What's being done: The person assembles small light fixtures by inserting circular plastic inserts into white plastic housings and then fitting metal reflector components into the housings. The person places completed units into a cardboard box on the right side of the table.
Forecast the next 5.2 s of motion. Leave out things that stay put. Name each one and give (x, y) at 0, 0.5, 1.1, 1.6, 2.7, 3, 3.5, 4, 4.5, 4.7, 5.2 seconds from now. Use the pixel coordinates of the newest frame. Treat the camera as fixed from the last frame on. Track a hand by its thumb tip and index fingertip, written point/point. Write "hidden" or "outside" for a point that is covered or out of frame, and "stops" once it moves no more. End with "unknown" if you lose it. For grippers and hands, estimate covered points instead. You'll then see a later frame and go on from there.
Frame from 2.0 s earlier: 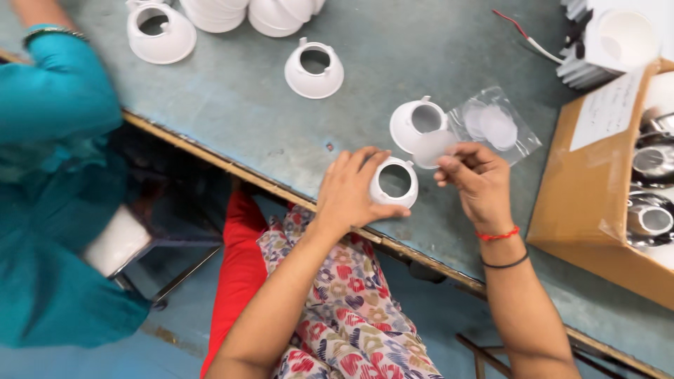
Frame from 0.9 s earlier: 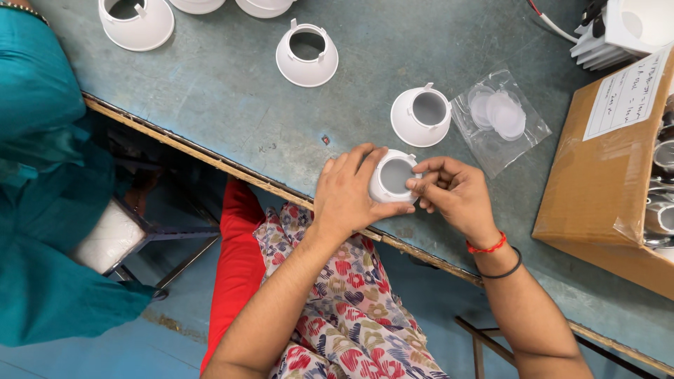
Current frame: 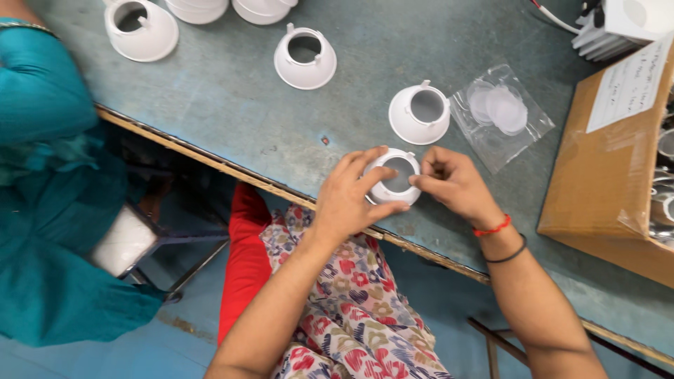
white plastic housing: (394, 178) (432, 197) stops
white plastic housing: (305, 58) (305, 59) (366, 176) (382, 185) (386, 186) stops
translucent plastic disc: (397, 174) (459, 180) stops
translucent plastic disc: hidden hidden (523, 113) (405, 167) (395, 178) stops
left hand: (406, 208)/(394, 172) (328, 88)/(300, 59) (386, 203)/(357, 155) (393, 217)/(361, 146) (400, 218)/(369, 150) stops
right hand: (416, 176)/(431, 174) (501, 120)/(526, 106) (530, 107)/(537, 97) (431, 157)/(424, 154) (417, 170)/(414, 166) (415, 172)/(416, 168) (422, 169)/(419, 164) (424, 169)/(422, 164) (419, 168)/(417, 164) (420, 168)/(417, 163) (413, 170)/(416, 166)

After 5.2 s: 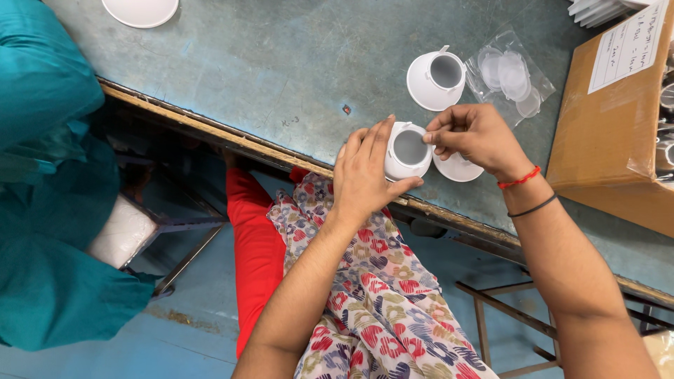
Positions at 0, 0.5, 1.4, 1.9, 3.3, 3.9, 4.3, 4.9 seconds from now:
white plastic housing: (408, 152) (406, 150) (404, 152) (402, 151) (393, 106) stops
white plastic housing: (140, 8) (140, 8) (140, 8) (140, 8) (169, 16) (328, 116) (327, 116) (320, 117)
translucent plastic disc: (411, 146) (412, 146) (410, 145) (411, 144) (400, 98) stops
left hand: (420, 185)/(389, 116) (421, 180)/(409, 137) (406, 183)/(405, 154) (404, 186)/(394, 159) (209, 32)/(169, 4) (347, 129)/(324, 127) (345, 130)/(323, 128) (339, 139)/(313, 139)
right hand: (428, 137)/(430, 134) (429, 138)/(442, 133) (418, 160)/(415, 124) (409, 171)/(406, 133) (447, 99)/(453, 98) (475, 97)/(511, 66) (485, 103)/(514, 77) (491, 89)/(513, 78)

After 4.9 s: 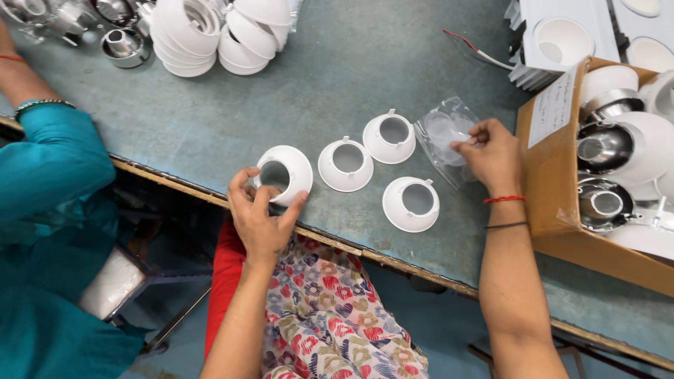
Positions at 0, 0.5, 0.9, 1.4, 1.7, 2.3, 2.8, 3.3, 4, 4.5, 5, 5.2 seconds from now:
white plastic housing: (282, 176) (320, 212) (333, 215) (334, 217) (330, 218) (329, 218) (330, 214) (331, 214) (327, 212) (314, 171) stops
translucent plastic disc: (453, 142) (417, 161) (373, 198) (336, 213) (328, 215) (330, 214) (334, 208) (334, 208) (332, 205) (316, 163) (317, 165) (320, 168)
left hand: (303, 194)/(278, 195) (338, 232)/(317, 217) (354, 243)/(322, 173) (350, 249)/(320, 171) (352, 251)/(320, 172) (349, 245)/(328, 197) (354, 232)/(329, 195) (355, 230)/(327, 193) (347, 235)/(326, 201) (326, 186)/(316, 155) (334, 192)/(323, 162) (340, 198)/(328, 168)
right hand: (453, 145)/(473, 135) (445, 157)/(443, 154) (396, 209)/(399, 202) (363, 226)/(360, 224) (359, 228)/(351, 224) (372, 236)/(348, 222) (371, 224)/(353, 209) (366, 228)/(357, 212) (360, 231)/(346, 208) (337, 145)/(330, 117) outside outside

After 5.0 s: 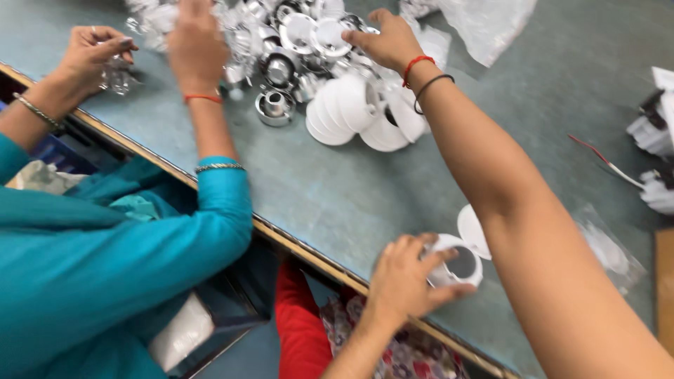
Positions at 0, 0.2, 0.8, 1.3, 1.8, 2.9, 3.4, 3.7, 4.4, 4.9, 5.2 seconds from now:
white plastic housing: (558, 323) (558, 323) (558, 323) (558, 323) (558, 323) (558, 323) (551, 317) (528, 339) (516, 335) stops
translucent plastic disc: (573, 323) (573, 323) (573, 323) (573, 323) (573, 323) (573, 323) (560, 316) (541, 340) hidden hidden hidden
chrome metal reflector: (331, 37) (332, 38) (350, 34) (400, 27) (584, 276) (640, 358) (591, 365) (589, 378) (556, 350) (557, 352) (551, 347)
chrome metal reflector: (299, 34) (299, 34) (299, 34) (361, 24) (499, 104) (441, 204) stops
left hand: (470, 292)/(452, 253) (477, 300)/(454, 259) (478, 293)/(463, 261) (481, 297)/(465, 263) (464, 278)/(450, 250) (421, 275)/(413, 269) (545, 355)/(559, 273) (512, 374)/(529, 293) (508, 368)/(525, 289) (509, 372)/(527, 293) (504, 374)/(524, 294)
right hand: (336, 35)/(369, 8) (322, 46)/(349, 15) (350, 41)/(361, 6) (381, 35)/(390, 21) (488, 121)/(515, 95) (614, 358)/(656, 375) outside/(611, 345) outside/(609, 346) (532, 370)/(557, 314) (526, 376)/(555, 314) (521, 361)/(558, 311)

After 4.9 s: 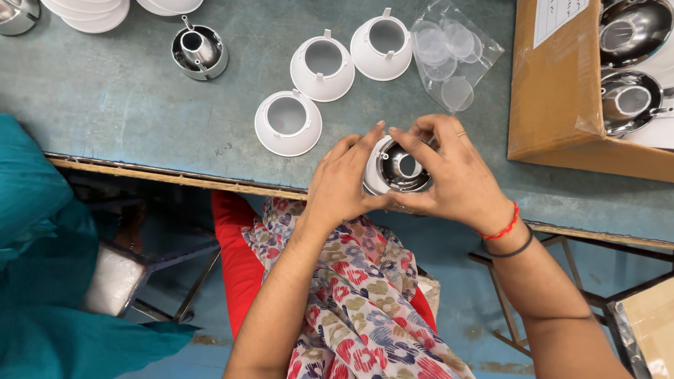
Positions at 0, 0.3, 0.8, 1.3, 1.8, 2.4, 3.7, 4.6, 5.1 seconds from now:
white plastic housing: (379, 168) (378, 168) (376, 170) (379, 182) (384, 178) (374, 179) outside hidden hidden
chrome metal reflector: (404, 166) (401, 164) (396, 165) (394, 173) (394, 170) (386, 169) outside hidden hidden
chrome metal reflector: (199, 52) (199, 52) (199, 52) (199, 52) (199, 52) (199, 52) (199, 52) (199, 52) (300, 97)
left hand: (388, 201)/(380, 122) (384, 204)/(379, 124) (385, 206)/(376, 126) (392, 220)/(379, 126) (408, 191)/(381, 141) (393, 207)/(370, 131) (317, 167)/(299, 153) (243, 70)/(176, 41) (325, 116)/(258, 63)
right hand: (389, 198)/(394, 131) (383, 187)/(398, 127) (386, 193)/(393, 131) (442, 167)/(446, 106) (500, 98)/(414, 52) (373, 195)/(376, 123) (656, 43)/outside (399, 67)/(405, 52) (361, 134)/(374, 77)

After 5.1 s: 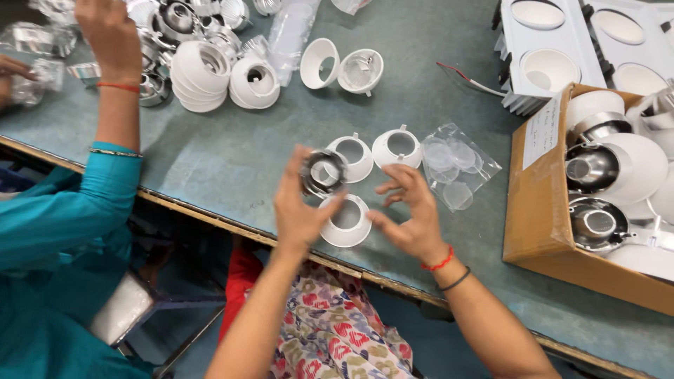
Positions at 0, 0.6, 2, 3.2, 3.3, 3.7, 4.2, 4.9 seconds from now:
white plastic housing: (345, 220) (344, 218) (364, 227) (359, 245) (356, 239) (368, 235) stops
translucent plastic disc: (345, 215) (345, 214) (367, 223) hidden hidden hidden hidden hidden
chrome metal reflector: (322, 174) (379, 201) (381, 198) (361, 226) (360, 225) (362, 223) (361, 226) (360, 231)
left hand: (342, 194)/(299, 147) (362, 249)/(328, 179) (376, 259)/(342, 185) (368, 273)/(359, 193) (376, 272)/(349, 187) (391, 254)/(361, 199) (385, 253)/(369, 205) (386, 255)/(369, 206)
right hand: (369, 213)/(385, 170) (376, 231)/(388, 176) (383, 232)/(400, 169) (387, 261)/(355, 205) (386, 260)/(358, 202) (392, 257)/(372, 194) (406, 249)/(389, 178) (462, 185)/(406, 141)

